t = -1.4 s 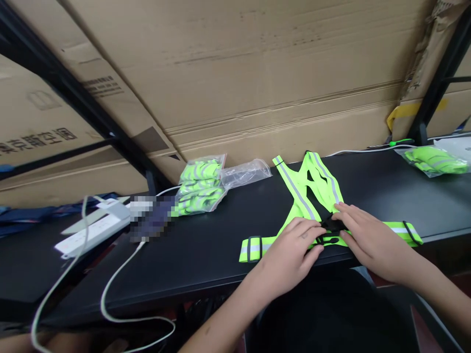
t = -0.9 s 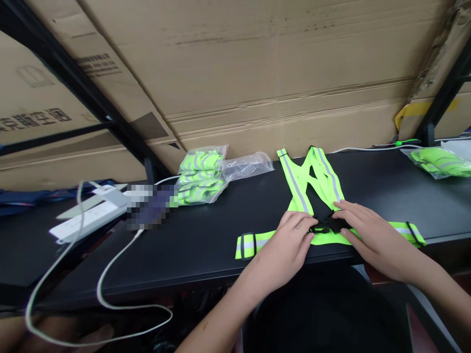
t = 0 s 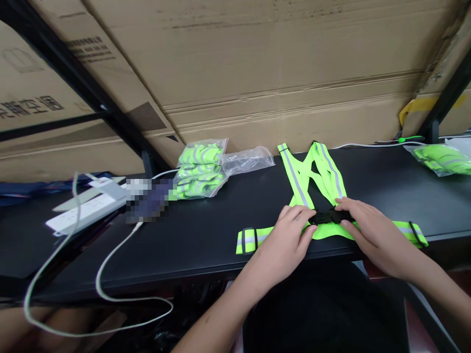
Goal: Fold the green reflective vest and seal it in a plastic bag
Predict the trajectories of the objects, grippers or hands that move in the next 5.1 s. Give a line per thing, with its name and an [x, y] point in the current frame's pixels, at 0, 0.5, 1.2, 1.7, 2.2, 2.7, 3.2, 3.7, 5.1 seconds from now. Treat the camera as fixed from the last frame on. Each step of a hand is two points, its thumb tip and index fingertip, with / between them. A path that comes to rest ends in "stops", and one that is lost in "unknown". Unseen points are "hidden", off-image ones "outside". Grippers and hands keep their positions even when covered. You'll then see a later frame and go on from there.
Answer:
left hand: [315, 226]/[320, 216] [314, 224]/[321, 216] [317, 228]/[322, 217] [319, 232]/[323, 217] [317, 231]/[322, 217] [311, 233]/[324, 223] [336, 236]/[335, 215] [334, 237]/[334, 219] [326, 240]/[323, 220]
right hand: [344, 222]/[334, 211] [340, 224]/[332, 213] [336, 227]/[323, 214] [332, 230]/[316, 215] [328, 229]/[315, 211] [355, 228]/[357, 206] [402, 230]/[420, 239] [410, 224]/[413, 216] [335, 238]/[322, 224]

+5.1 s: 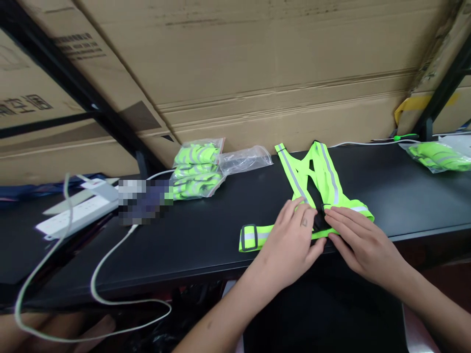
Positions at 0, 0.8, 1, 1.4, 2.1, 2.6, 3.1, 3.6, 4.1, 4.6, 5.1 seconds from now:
green reflective vest: [316, 198] [315, 199] [315, 198] [318, 199] [315, 202] [315, 198] [316, 199] [314, 200] [307, 200] [307, 199] [309, 186]
left hand: [325, 237]/[321, 217] [262, 241]/[259, 216] [261, 223]/[258, 207] [268, 225]/[265, 193] [252, 254]/[254, 236] [224, 234]/[217, 216] [292, 251]/[296, 229] [256, 231]/[252, 213] [238, 248]/[236, 224] [242, 238]/[239, 214] [358, 215]/[352, 199]
right hand: [333, 235]/[321, 221] [328, 244]/[312, 231] [325, 247]/[311, 230] [324, 248]/[311, 230] [323, 248]/[310, 232] [321, 247]/[312, 229] [321, 246]/[312, 229] [316, 255]/[312, 229] [311, 264]/[311, 224] [310, 267]/[299, 228] [307, 270]/[299, 233]

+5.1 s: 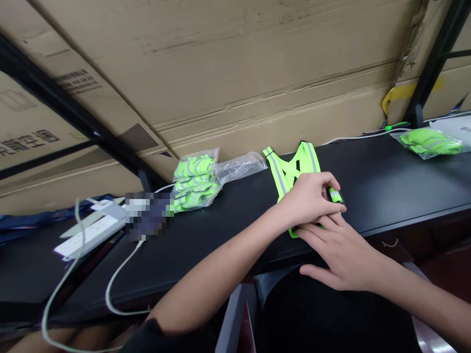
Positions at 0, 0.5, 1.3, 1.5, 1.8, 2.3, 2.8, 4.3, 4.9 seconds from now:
green reflective vest: [298, 186] [300, 191] [297, 203] [298, 210] [296, 200] [300, 191] [296, 208] [306, 207] [309, 205]
left hand: [347, 210]/[340, 195] [335, 208]/[334, 211] [293, 262]/[298, 241] [288, 263]/[297, 253] [288, 238]/[292, 229] [289, 204]/[289, 197] [290, 260]/[290, 229] [288, 213]/[290, 222] [295, 212]/[298, 220]
right hand: [302, 268]/[293, 232] [334, 220]/[329, 213] [327, 254]/[318, 237] [336, 252]/[322, 246] [326, 234]/[319, 233] [314, 199]/[317, 193] [334, 251]/[323, 223] [331, 217]/[329, 222] [323, 212]/[326, 216]

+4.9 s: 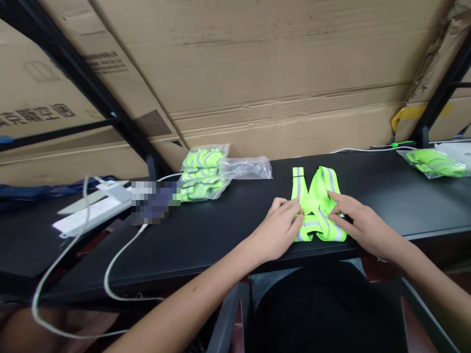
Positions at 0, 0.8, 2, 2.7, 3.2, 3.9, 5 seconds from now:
left hand: [304, 214]/[305, 222] [310, 254]/[307, 230] [300, 198]/[302, 200] [301, 204]/[324, 200] [301, 205]/[321, 199] [302, 205]/[321, 200] [317, 236]/[307, 206]
right hand: [331, 217]/[332, 222] [333, 249]/[329, 229] [320, 203]/[319, 191] [322, 198]/[324, 184] [325, 195]/[329, 186] [322, 194]/[327, 194] [325, 236]/[322, 214]

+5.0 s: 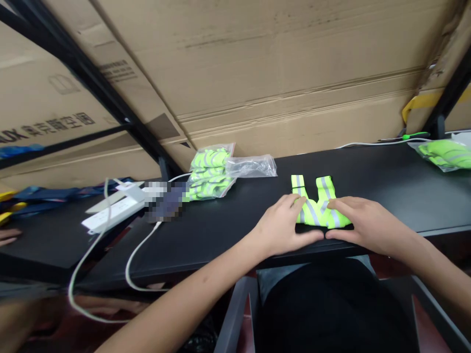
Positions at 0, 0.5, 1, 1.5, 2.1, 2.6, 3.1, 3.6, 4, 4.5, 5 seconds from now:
green reflective vest: [316, 209] [325, 223] [324, 201] [311, 202] [316, 192] [304, 186] [305, 189] [334, 214] [346, 234] [338, 224] [333, 218]
clear plastic zip bag: [251, 167] [251, 167] [251, 167] [251, 167] [251, 167] [251, 167] [244, 168] [274, 191] [282, 204] [288, 216] [289, 215]
left hand: [321, 232]/[311, 203] [322, 246]/[317, 219] [319, 192]/[309, 195] [308, 186]/[307, 192] [321, 206]/[317, 187] [298, 175]/[299, 183] [281, 174]/[277, 156] [295, 204]/[290, 181] [307, 227]/[298, 179] [306, 249]/[312, 198] [307, 243]/[310, 196]
right hand: [329, 233]/[327, 211] [331, 245]/[337, 230] [323, 191]/[338, 198] [312, 211]/[299, 188] [315, 202]/[314, 181] [300, 177]/[303, 177] [299, 187]/[294, 178] [330, 247]/[312, 202] [337, 254]/[323, 220] [328, 233]/[323, 201] [318, 226]/[325, 204]

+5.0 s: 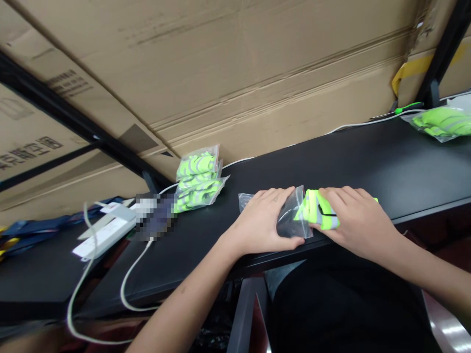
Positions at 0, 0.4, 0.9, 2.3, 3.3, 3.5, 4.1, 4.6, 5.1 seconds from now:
green reflective vest: [327, 210] [323, 220] [317, 215] [291, 173] [274, 185] [266, 184] [274, 195] [272, 191] [278, 179]
clear plastic zip bag: [280, 214] [285, 226] [282, 226] [282, 179] [259, 190] [250, 189] [253, 196] [250, 194] [261, 178]
left hand: [302, 241]/[301, 190] [313, 251]/[312, 196] [321, 262]/[303, 193] [294, 193]/[297, 171] [282, 192]/[284, 183] [282, 183]/[282, 173] [282, 162]/[282, 147] [261, 151]/[276, 142] [260, 146]/[259, 135]
right hand: [313, 221]/[318, 197] [312, 244]/[310, 203] [320, 226]/[307, 206] [290, 181]/[297, 170] [288, 177]/[269, 173] [284, 174]/[266, 171] [272, 169]/[267, 162] [283, 146]/[280, 143] [288, 137]/[293, 130]

